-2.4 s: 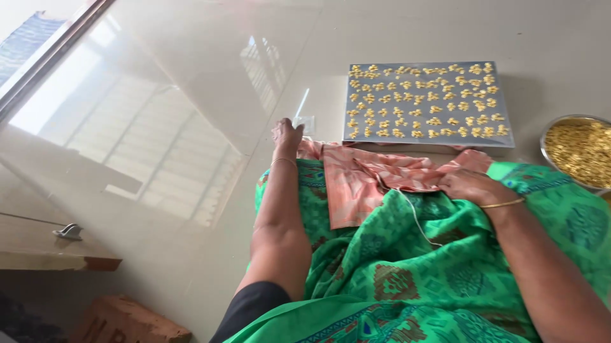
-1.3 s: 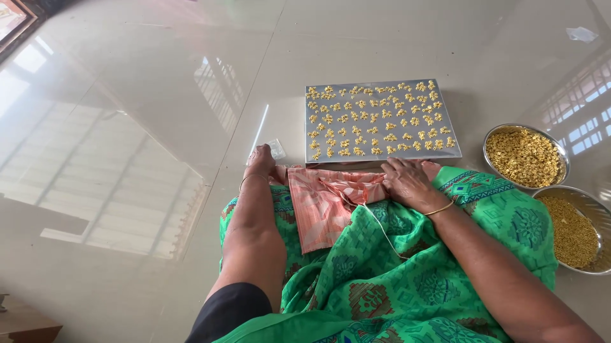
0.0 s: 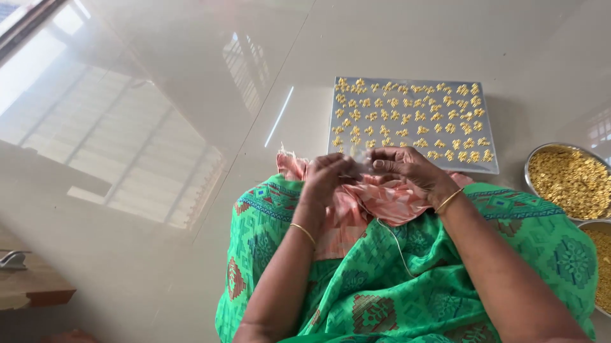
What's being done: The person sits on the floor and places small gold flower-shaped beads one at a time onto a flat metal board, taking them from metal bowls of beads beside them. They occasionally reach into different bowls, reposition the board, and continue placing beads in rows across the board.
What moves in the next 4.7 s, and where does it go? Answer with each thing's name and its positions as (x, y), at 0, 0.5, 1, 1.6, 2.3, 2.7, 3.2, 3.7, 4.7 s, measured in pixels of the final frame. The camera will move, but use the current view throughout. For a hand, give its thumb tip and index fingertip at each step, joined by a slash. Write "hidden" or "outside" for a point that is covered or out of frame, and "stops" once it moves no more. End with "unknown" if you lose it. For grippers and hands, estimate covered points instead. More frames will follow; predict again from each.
small clear plastic pouch: (359, 165) (365, 167) (372, 167) (364, 169) (372, 166) (368, 162) (373, 166) stops
left hand: (344, 153)/(350, 159) (354, 157)/(355, 163) (371, 161)/(352, 161) (354, 168)/(355, 163) (364, 165)/(362, 166) (357, 157)/(360, 155) (363, 164)/(361, 164) (364, 165)/(358, 167) (361, 169)/(360, 167)
right hand: (378, 164)/(370, 157) (376, 167)/(375, 170) (369, 168)/(374, 177) (367, 168)/(371, 173) (383, 149)/(376, 143) (373, 152)/(369, 151) (380, 155)/(372, 146) (375, 165)/(369, 151) (378, 157)/(370, 156)

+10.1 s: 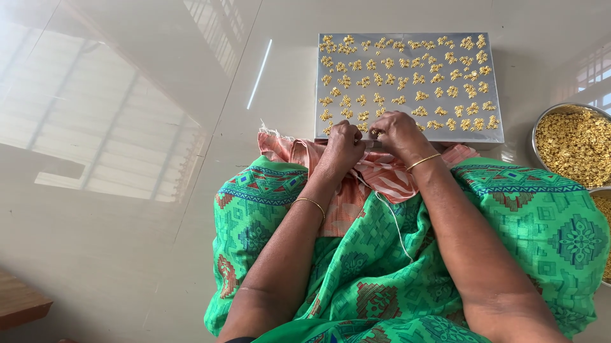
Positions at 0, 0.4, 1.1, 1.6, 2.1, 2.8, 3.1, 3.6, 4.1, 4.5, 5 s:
small clear plastic pouch: (370, 145) (368, 141) (367, 142) (367, 139) (366, 142) (367, 128) (369, 132) (493, 69) (486, 90) (548, 78) (468, 176)
flat rectangular metal board: (408, 87) (408, 87) (408, 87) (408, 87) (408, 87) (408, 87) (408, 87) (402, 89) (397, 94) (396, 92) (453, 100)
left hand: (360, 142)/(358, 138) (357, 135)/(357, 133) (354, 139)/(355, 138) (358, 139)/(360, 136) (356, 138)/(362, 133) (359, 128)/(358, 112) (362, 130)/(362, 126) (328, 120)/(311, 116) (329, 118)/(313, 126) (328, 116)/(305, 117) (450, 202)/(459, 161)
right hand: (372, 136)/(370, 132) (377, 140)/(372, 137) (380, 133)/(375, 134) (371, 129)/(370, 126) (371, 132)/(364, 127) (376, 120)/(372, 116) (374, 129)/(372, 122) (487, 78)/(481, 82) (493, 96)/(484, 96) (551, 89)/(551, 91) (499, 185)/(497, 179)

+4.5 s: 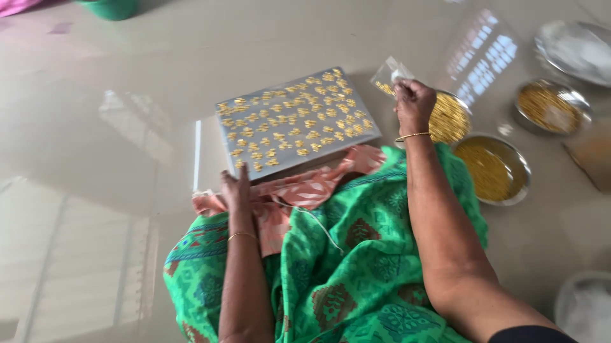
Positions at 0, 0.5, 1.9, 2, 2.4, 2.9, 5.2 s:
small clear plastic pouch: (391, 78) (359, 174) hidden hidden hidden hidden hidden
flat rectangular metal board: (293, 124) (283, 114) stops
grey basin of plastic pouches: (590, 310) (590, 310) (523, 272) (522, 269) (540, 247) (514, 248) (501, 233)
left hand: (245, 164)/(226, 172) (353, 201)/(346, 166) (310, 186)/(314, 182) (311, 188)/(315, 182) stops
right hand: (397, 85)/(398, 86) (384, 172)/(381, 168) (563, 282)/(564, 284) (554, 273)/(553, 275) (574, 268)/(568, 266) (552, 263)/(546, 263) (520, 72)/(551, 60)

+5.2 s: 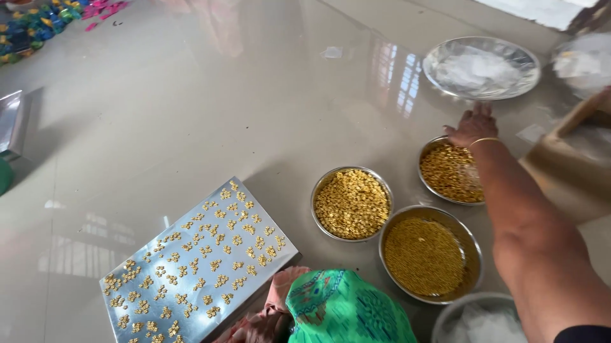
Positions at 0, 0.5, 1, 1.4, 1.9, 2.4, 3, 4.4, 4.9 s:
steel plate with heart-patterned rim: (481, 68) (481, 68) (483, 104) (459, 105) outside outside outside outside outside
bunch of clear plastic pouches: (479, 70) (479, 70) (477, 107) (457, 101) outside outside outside outside outside
right hand: (445, 128)/(469, 106) (453, 124)/(478, 102) (457, 133)/(457, 132) (474, 163)/(474, 155) outside outside outside outside outside

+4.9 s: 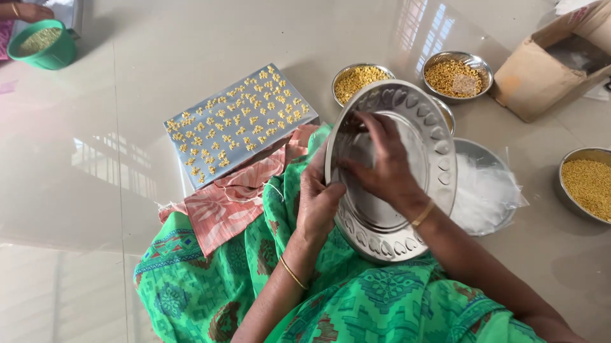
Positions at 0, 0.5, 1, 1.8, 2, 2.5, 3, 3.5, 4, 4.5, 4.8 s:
small clear plastic pouch: hidden hidden hidden hidden hidden hidden hidden hidden hidden (268, 94) (277, 113)
steel plate with heart-patterned rim: (391, 171) (366, 165) (354, 158) (355, 166) (353, 174) (288, 172) (225, 158) (231, 153) (289, 79) (332, 87) (359, 52)
bunch of clear plastic pouches: (482, 193) (482, 193) (456, 172) (460, 186) (460, 186) (460, 186) (460, 186) (460, 186) (460, 186) hidden hidden
steel bowl of gold flower beads: (363, 86) (363, 86) (363, 86) (363, 86) (363, 86) (363, 86) (363, 86) (363, 86) (382, 104) (381, 123) (381, 123)
steel bowl of tiny gold beads: (443, 116) (443, 116) (443, 116) (443, 116) (443, 116) (443, 116) (423, 115) (433, 124) stops
loose clear plastic pouch: hidden (543, 216) (543, 216) (556, 188) (558, 184) (429, 133) hidden hidden hidden hidden hidden
left hand: (340, 184)/(334, 135) (314, 181)/(301, 142) (300, 180)/(287, 142) (294, 188)/(282, 152) (290, 193)/(281, 156) (237, 197)/(224, 163) (185, 200)/(165, 181) (189, 192)/(167, 171) (250, 105)/(236, 88) (278, 95)/(278, 91) (258, 106)/(268, 101)
right hand: (345, 158)/(357, 112) (453, 150)/(451, 148) (466, 189)/(470, 175) (596, 237)/(607, 240) (583, 201)/(582, 199) (456, 148)/(457, 145) (411, 144)/(413, 145) (389, 118)/(397, 115) (395, 134)/(397, 136) (385, 102)/(383, 104) (403, 75)/(406, 75)

